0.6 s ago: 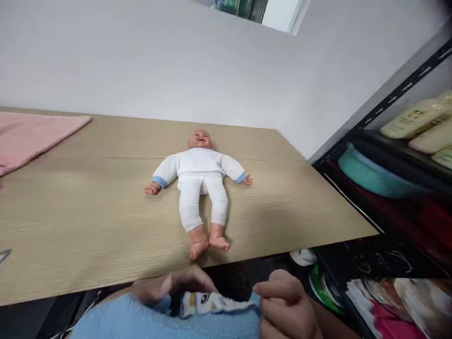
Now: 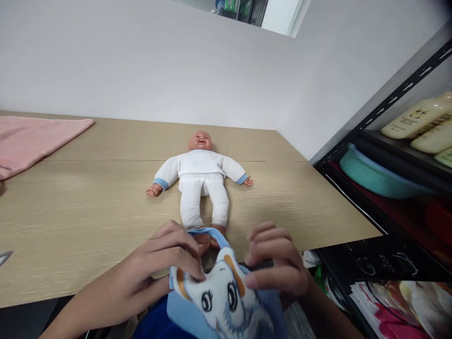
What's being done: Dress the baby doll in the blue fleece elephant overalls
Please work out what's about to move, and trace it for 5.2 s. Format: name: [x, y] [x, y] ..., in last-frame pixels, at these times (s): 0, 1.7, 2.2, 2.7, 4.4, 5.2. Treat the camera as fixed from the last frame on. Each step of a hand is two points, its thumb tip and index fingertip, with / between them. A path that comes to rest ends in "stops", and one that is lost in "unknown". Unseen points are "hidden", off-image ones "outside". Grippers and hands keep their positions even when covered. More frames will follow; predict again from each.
blue fleece elephant overalls: [225, 306] [192, 239] [197, 229] [200, 234] [202, 226] [211, 254]
right hand: [252, 296]/[240, 283] [214, 254]/[220, 232] [205, 227]/[196, 214] [205, 255]/[196, 231] [203, 226]/[191, 218] unknown

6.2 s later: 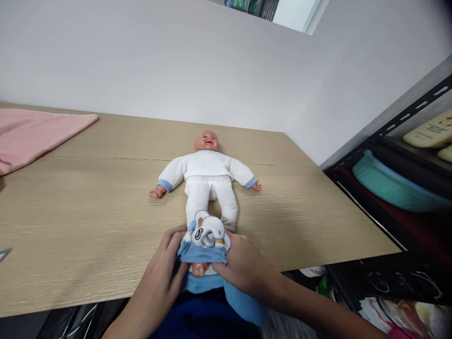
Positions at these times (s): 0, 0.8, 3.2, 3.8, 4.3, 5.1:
blue fleece elephant overalls: [212, 256] [218, 240] [228, 222] [232, 218] [236, 218] [239, 241]
left hand: [189, 252]/[196, 234] [190, 226]/[188, 228] [228, 224]/[244, 216] [236, 202]/[242, 207] [226, 247]/[235, 239] [235, 240]/[239, 229]
right hand: [213, 259]/[207, 256] [213, 250]/[203, 223] [243, 219]/[237, 224] [249, 211]/[237, 216] [239, 240]/[235, 212] [257, 244]/[251, 237]

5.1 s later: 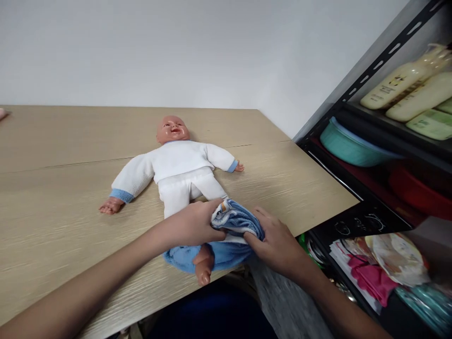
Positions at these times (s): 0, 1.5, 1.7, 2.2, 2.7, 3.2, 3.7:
blue fleece elephant overalls: [227, 234] [218, 216] [218, 212] [198, 214] [189, 200] [187, 198] [188, 190]
baby doll: [184, 173] [188, 167] [187, 164] [173, 153] stops
left hand: [223, 235]/[225, 221] [221, 227]/[221, 220] [229, 226]/[230, 209] [186, 227]/[175, 218] [158, 186]/[155, 193] [161, 178]/[166, 179] [160, 160]/[156, 166]
right hand: [245, 231]/[238, 225] [235, 224]/[231, 209] [239, 220]/[227, 203] [210, 179]/[210, 184] [204, 169]/[206, 175] [199, 169]/[203, 173] [195, 155]/[198, 160]

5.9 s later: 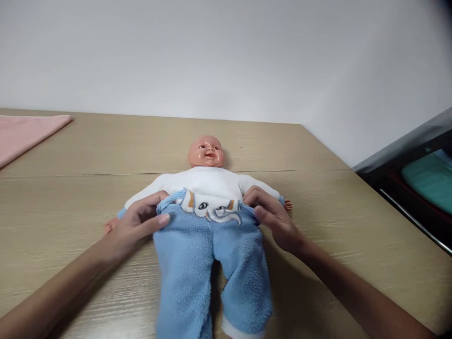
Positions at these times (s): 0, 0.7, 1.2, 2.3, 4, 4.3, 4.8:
blue fleece elephant overalls: [210, 250] [214, 236] [207, 227] [184, 241] [217, 233] [221, 231] [227, 234]
baby doll: [208, 202] [208, 202] [208, 202] [200, 190] [207, 195] [210, 192] [212, 193]
right hand: [250, 210]/[249, 216] [231, 177]/[236, 189] [223, 172]/[223, 166] [181, 182]/[175, 174] [180, 175]/[190, 177] [181, 173]/[190, 170] [188, 161]/[194, 171]

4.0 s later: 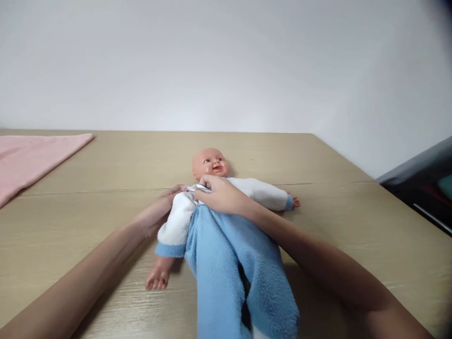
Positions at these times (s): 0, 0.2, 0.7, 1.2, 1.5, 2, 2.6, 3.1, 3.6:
blue fleece elephant overalls: [233, 256] [237, 254] [243, 257] [249, 254] [248, 253] [244, 249] [246, 253] stops
baby doll: [220, 212] [223, 210] [226, 210] [228, 210] [227, 209] [227, 210] [230, 211] stops
left hand: [196, 192]/[193, 191] [197, 187]/[193, 190] [207, 183]/[205, 184] [207, 180]/[207, 182] [197, 208]/[196, 194] [195, 205]/[194, 196] [273, 207]/[264, 197] [275, 199]/[270, 198] [275, 202]/[272, 200]
right hand: [193, 192]/[203, 194] [194, 190]/[203, 187] [201, 178]/[206, 186] [205, 189]/[219, 191] [213, 182]/[218, 179] [236, 195]/[240, 200] [278, 203]/[279, 202] [290, 205]/[291, 191] [282, 217]/[281, 198]

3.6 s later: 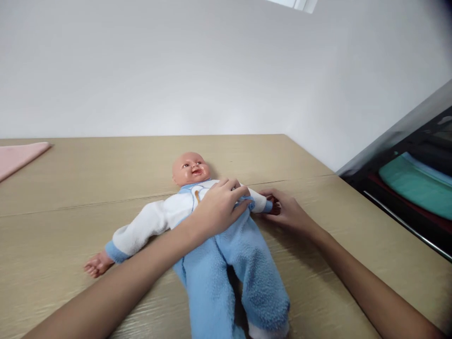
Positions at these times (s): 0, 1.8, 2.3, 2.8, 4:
left hand: [250, 202]/[247, 200] [236, 178]/[229, 187] [230, 180]/[232, 175] [226, 183]/[233, 177] [179, 233]/[180, 226]
right hand: [258, 215]/[257, 197] [243, 180]/[239, 189] unknown

